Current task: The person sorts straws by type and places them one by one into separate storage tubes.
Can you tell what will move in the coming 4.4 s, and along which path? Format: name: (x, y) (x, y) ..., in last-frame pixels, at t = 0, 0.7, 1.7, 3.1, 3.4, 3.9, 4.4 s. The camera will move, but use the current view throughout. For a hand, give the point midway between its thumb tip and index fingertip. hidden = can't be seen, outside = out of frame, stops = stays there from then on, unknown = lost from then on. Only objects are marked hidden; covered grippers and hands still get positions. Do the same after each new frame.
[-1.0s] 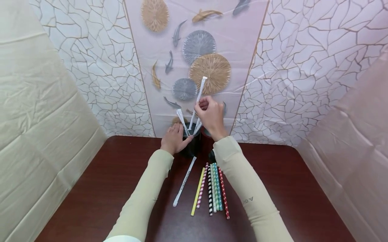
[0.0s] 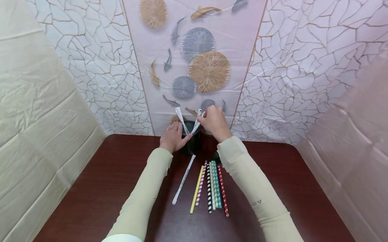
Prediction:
white paper-wrapped straw: (184, 179) (184, 179) (183, 180) (192, 173) (196, 169) (199, 146) (196, 105)
right hand: (205, 120) (202, 134) (193, 167) (198, 159) (201, 156) (203, 136) (202, 99)

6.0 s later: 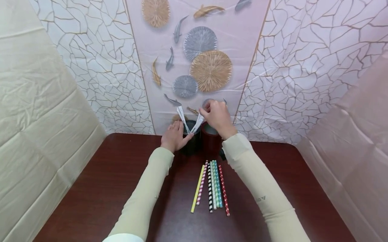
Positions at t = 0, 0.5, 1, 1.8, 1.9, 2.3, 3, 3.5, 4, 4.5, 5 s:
yellow straw: (198, 189) (198, 189) (198, 189) (198, 189) (198, 189) (198, 189) (198, 189) (198, 189) (198, 188) (198, 187) (194, 181)
right hand: (206, 109) (218, 111) (223, 120) (220, 128) (220, 127) unknown

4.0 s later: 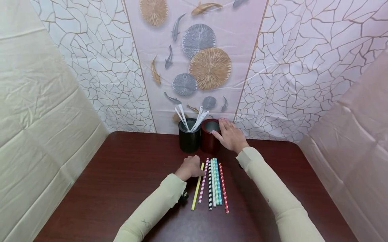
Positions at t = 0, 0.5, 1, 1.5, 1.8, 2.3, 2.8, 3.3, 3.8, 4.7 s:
yellow straw: (198, 186) (197, 185) (193, 178) (189, 160) (189, 142) (198, 107) (206, 106) (209, 128) stops
left hand: (206, 171) (205, 169) (201, 162) (195, 147) (195, 130) (202, 95) (208, 99) (204, 115) (198, 124) (202, 157)

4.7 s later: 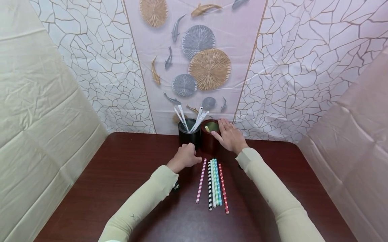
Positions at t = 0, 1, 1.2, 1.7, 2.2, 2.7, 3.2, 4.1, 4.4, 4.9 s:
pink and white striped straw: (201, 181) (201, 181) (201, 180) (201, 180) (198, 173) (196, 160) (196, 138) (207, 100) (208, 100) (208, 116)
left hand: (201, 157) (209, 166) (209, 165) (209, 163) (206, 156) (201, 145) (201, 125) (209, 87) (210, 92) (210, 109)

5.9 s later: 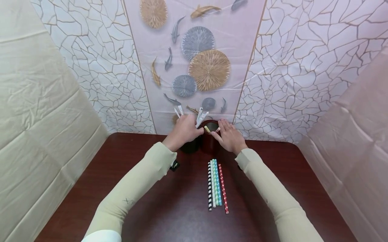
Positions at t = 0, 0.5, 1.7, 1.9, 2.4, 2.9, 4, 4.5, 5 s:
black and white striped straw: (210, 186) (210, 186) (210, 186) (210, 185) (207, 184) (205, 182) (197, 163) (194, 145) (195, 122)
left hand: (202, 130) (205, 146) (211, 169) (211, 168) (211, 168) (209, 166) (200, 149) (199, 131) (199, 107)

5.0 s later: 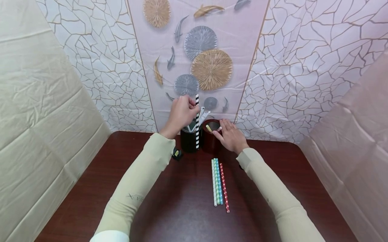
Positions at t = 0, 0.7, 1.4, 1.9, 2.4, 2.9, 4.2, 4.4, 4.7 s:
black and white striped straw: (197, 122) (205, 100) (209, 105) (207, 124) (218, 127) stops
left hand: (201, 107) (208, 89) (211, 98) (210, 110) (206, 115) (205, 125) (212, 161) (213, 162) (215, 163)

